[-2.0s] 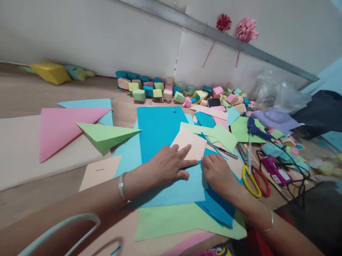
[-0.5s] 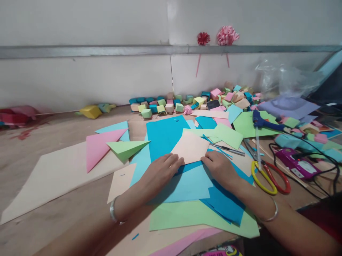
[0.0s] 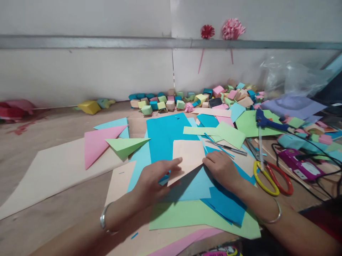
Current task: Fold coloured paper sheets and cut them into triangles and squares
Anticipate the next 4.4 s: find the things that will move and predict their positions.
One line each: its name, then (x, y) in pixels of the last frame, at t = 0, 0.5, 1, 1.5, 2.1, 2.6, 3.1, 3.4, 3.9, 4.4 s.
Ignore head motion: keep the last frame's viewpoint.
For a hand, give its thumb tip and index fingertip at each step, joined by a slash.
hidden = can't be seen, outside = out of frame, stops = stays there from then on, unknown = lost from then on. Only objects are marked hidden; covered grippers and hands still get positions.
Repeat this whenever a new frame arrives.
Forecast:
folded peach paper sheet: (187, 158) (187, 156) (187, 152) (186, 152) (187, 152) (188, 148) (171, 149) stops
slim metal craft knife: (231, 149) (231, 149) (231, 149) (231, 149) (231, 149) (231, 149) (223, 146) (211, 146) (203, 154) (202, 156)
left hand: (177, 175)/(184, 165) (173, 164)/(181, 164) (176, 159)/(172, 144) (178, 158)/(180, 161) (187, 192)/(188, 163) (201, 160)/(208, 151) (181, 151)/(183, 147) (182, 154)/(182, 155) (185, 156)/(190, 152) (186, 157)/(194, 149)
right hand: (208, 160)/(207, 165) (207, 161)/(207, 166) (206, 160)/(208, 163) (206, 160)/(204, 164) (204, 164)/(202, 165) (204, 164)/(203, 166) (231, 148)/(230, 150) (223, 150)/(217, 146) (214, 154)/(205, 152) (214, 156)/(204, 156)

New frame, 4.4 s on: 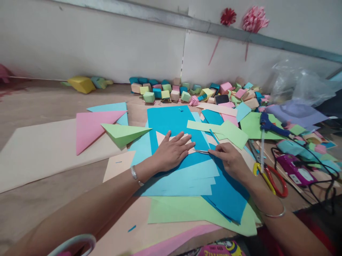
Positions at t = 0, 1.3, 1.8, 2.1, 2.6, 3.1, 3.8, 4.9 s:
slim metal craft knife: (206, 152) (200, 155) (201, 156) (198, 158) (200, 160) (200, 155) (193, 147) (184, 152)
left hand: (189, 152)/(197, 144) (189, 152)/(197, 145) (178, 158)/(186, 152) (178, 158)/(187, 152) unknown
right hand: (218, 153)/(207, 153) (212, 156)/(200, 155) (213, 157)/(199, 156) (209, 159)/(195, 157) (214, 164)/(200, 159) (211, 156)/(200, 153) (202, 148)/(191, 149) (189, 152)/(180, 155)

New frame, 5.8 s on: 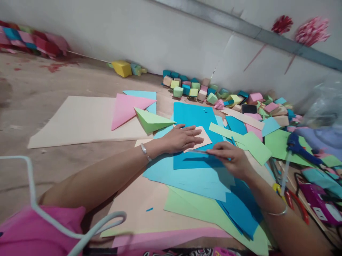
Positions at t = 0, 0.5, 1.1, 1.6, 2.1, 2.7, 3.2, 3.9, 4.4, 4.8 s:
folded peach paper sheet: (196, 139) (195, 141) (173, 123) (184, 175) (175, 188) (186, 159) (189, 160) (187, 171) (186, 162) (186, 164)
small peach paper rectangle: hidden hidden (194, 144) (248, 138) (249, 141) stops
slim metal craft knife: (202, 151) (228, 139) (239, 153) (239, 153) (239, 153) (239, 153) (239, 153) (239, 153) (234, 144) (230, 145)
left hand: (196, 144)/(205, 141) (191, 143)/(201, 130) (178, 121)/(173, 117) (190, 172)/(183, 167) (195, 175)/(195, 185) (180, 150)/(190, 164) (191, 170)/(187, 173) (186, 163)/(181, 149) (178, 153)/(164, 153) (180, 154)/(171, 156)
right hand: (219, 153)/(208, 151) (230, 143)/(226, 140) (207, 152)/(204, 154) (238, 145)/(231, 141) (220, 181)/(206, 176) (214, 160)/(211, 163) (212, 164)/(206, 165) (204, 175)/(195, 160) (234, 147)/(229, 144) (242, 149)/(239, 148)

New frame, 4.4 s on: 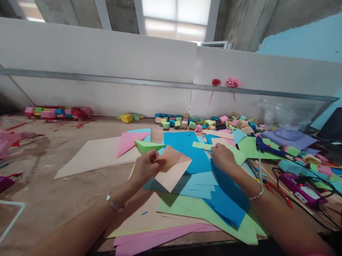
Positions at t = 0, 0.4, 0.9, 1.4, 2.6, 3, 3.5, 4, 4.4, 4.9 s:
folded peach paper sheet: (173, 168) (172, 169) (174, 169) (181, 157) (182, 161) stops
slim metal craft knife: (215, 154) (214, 156) (204, 158) (205, 166) (205, 170) (204, 171) (204, 171) (202, 173) stops
left hand: (165, 161)/(155, 163) (166, 160)/(160, 164) (168, 159)/(163, 163) (181, 154)/(179, 147) (191, 171)/(198, 166) stops
right hand: (212, 154)/(210, 153) (220, 155)/(219, 155) (212, 158)/(206, 158) (215, 163)/(210, 166) (213, 171)/(205, 172) (211, 171)/(205, 173) (212, 172)/(205, 173) (208, 174)/(205, 178) (205, 174)/(202, 178) (208, 175)/(201, 178)

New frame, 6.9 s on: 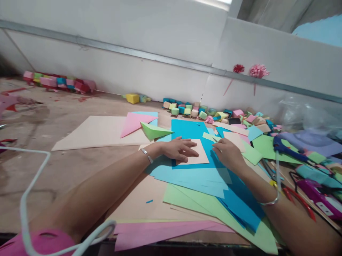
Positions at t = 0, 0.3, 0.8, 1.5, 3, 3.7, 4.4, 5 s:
folded peach paper sheet: (192, 152) (191, 153) (192, 155) (174, 131) stops
slim metal craft knife: (217, 143) hidden hidden hidden (224, 148) (219, 150) (219, 151) (221, 153)
folded light green paper: (154, 132) (154, 132) (154, 132) (150, 112) (196, 155) stops
left hand: (188, 162)/(198, 156) (189, 163)/(198, 157) (186, 163)/(195, 152) (134, 112)/(138, 113) (193, 154)/(196, 145) (195, 154)/(201, 152) stops
right hand: (215, 148)/(212, 151) (203, 149)/(208, 155) (202, 149)/(201, 144) (187, 126)/(188, 128) (231, 154)/(229, 153) (233, 155)/(227, 155) stops

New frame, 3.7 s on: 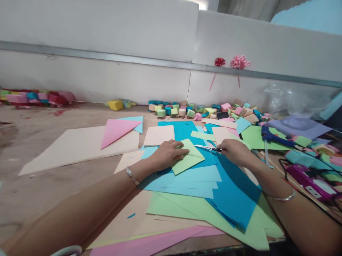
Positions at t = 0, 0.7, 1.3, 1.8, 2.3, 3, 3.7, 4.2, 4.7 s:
slim metal craft knife: (209, 148) (209, 149) (211, 151) (212, 155) (212, 157) (211, 159) (207, 162) (199, 165) (198, 166)
folded light green paper: (186, 156) (187, 157) (187, 156) (183, 152) stops
left hand: (183, 156)/(189, 153) (183, 156)/(189, 153) (183, 156)/(189, 153) (187, 157)/(190, 151) (189, 161)/(196, 156) (189, 162)/(197, 156) (189, 164)/(198, 159) (189, 164)/(198, 158) (184, 161)/(193, 154)
right hand: (222, 151)/(217, 152) (222, 153)/(217, 152) (223, 153)/(216, 153) (224, 155)/(216, 155) (223, 156)/(212, 158) (224, 161)/(211, 161) (221, 162)/(205, 163) (214, 165)/(198, 165) (217, 167)/(198, 166)

